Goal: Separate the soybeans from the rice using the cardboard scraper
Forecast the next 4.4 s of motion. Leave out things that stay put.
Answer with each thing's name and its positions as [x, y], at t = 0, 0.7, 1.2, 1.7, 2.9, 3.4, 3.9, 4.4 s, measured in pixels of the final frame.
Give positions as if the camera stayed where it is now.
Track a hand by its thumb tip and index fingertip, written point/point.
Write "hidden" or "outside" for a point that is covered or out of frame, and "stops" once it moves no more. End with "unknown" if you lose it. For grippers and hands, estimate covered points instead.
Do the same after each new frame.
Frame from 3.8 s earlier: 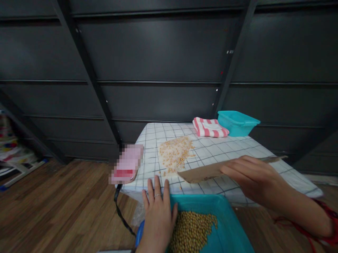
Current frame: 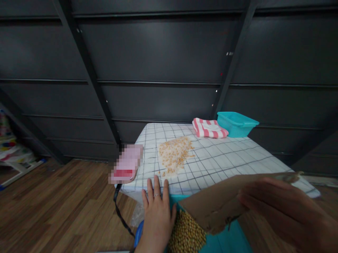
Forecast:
brown cardboard scraper: [233, 199] [218, 145] [220, 155] [219, 158] [240, 169] [240, 174] [241, 179] [241, 186]
right hand: [266, 205]/[240, 205] [228, 145]/[215, 144] [237, 156]/[222, 156] [237, 159]/[222, 160] [266, 174]/[245, 172] unknown

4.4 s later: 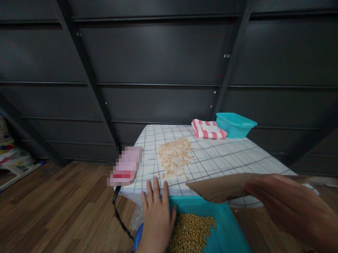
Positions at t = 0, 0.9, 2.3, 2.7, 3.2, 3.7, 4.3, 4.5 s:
brown cardboard scraper: [239, 186] [235, 179] hidden [225, 152] [210, 147] [219, 151] [235, 163] [231, 157]
right hand: [267, 197]/[240, 192] [250, 187]/[235, 187] unknown

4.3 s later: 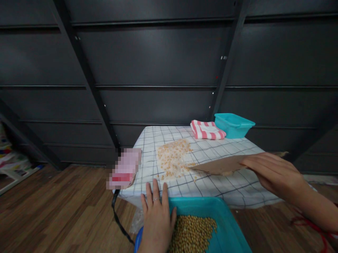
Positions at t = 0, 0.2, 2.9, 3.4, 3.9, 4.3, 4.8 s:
brown cardboard scraper: [232, 164] [228, 158] [241, 202] [230, 174] [209, 165] [194, 158] [205, 145]
right hand: [256, 165]/[239, 165] [250, 162]/[231, 160] [287, 221]/[255, 214] [255, 177]/[242, 178] unknown

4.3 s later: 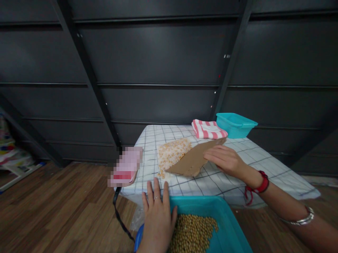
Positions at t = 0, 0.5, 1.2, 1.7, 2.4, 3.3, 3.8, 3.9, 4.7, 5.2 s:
brown cardboard scraper: [196, 157] [208, 144] [212, 149] [222, 162] [240, 162] [238, 175] [239, 182] [239, 183] [198, 162] [205, 179]
right hand: [214, 157]/[203, 159] [228, 141]/[215, 142] [229, 149]/[216, 149] [245, 160]/[229, 162] [266, 164]/[245, 164] [264, 178]/[243, 177] unknown

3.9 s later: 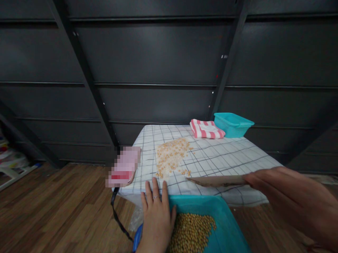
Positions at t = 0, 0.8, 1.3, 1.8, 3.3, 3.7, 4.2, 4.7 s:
brown cardboard scraper: [235, 181] [195, 161] [202, 177] [190, 166] [204, 163] [202, 166] stops
left hand: [166, 202]/[164, 182] [166, 202]/[163, 183] [163, 200]/[157, 184] [164, 200]/[158, 187] stops
right hand: [260, 189]/[243, 186] [209, 166]/[200, 167] [220, 177]/[212, 181] [195, 175]/[189, 172] [220, 162]/[208, 164] [216, 165]/[208, 168] [218, 166]/[209, 169] [219, 168]/[209, 172]

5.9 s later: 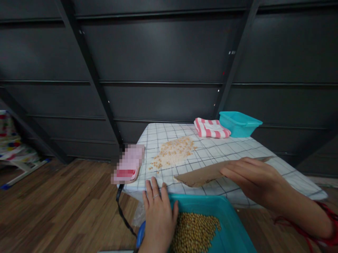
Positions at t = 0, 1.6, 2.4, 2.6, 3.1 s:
brown cardboard scraper: hidden [223, 176] [159, 147] [157, 147] [171, 143]

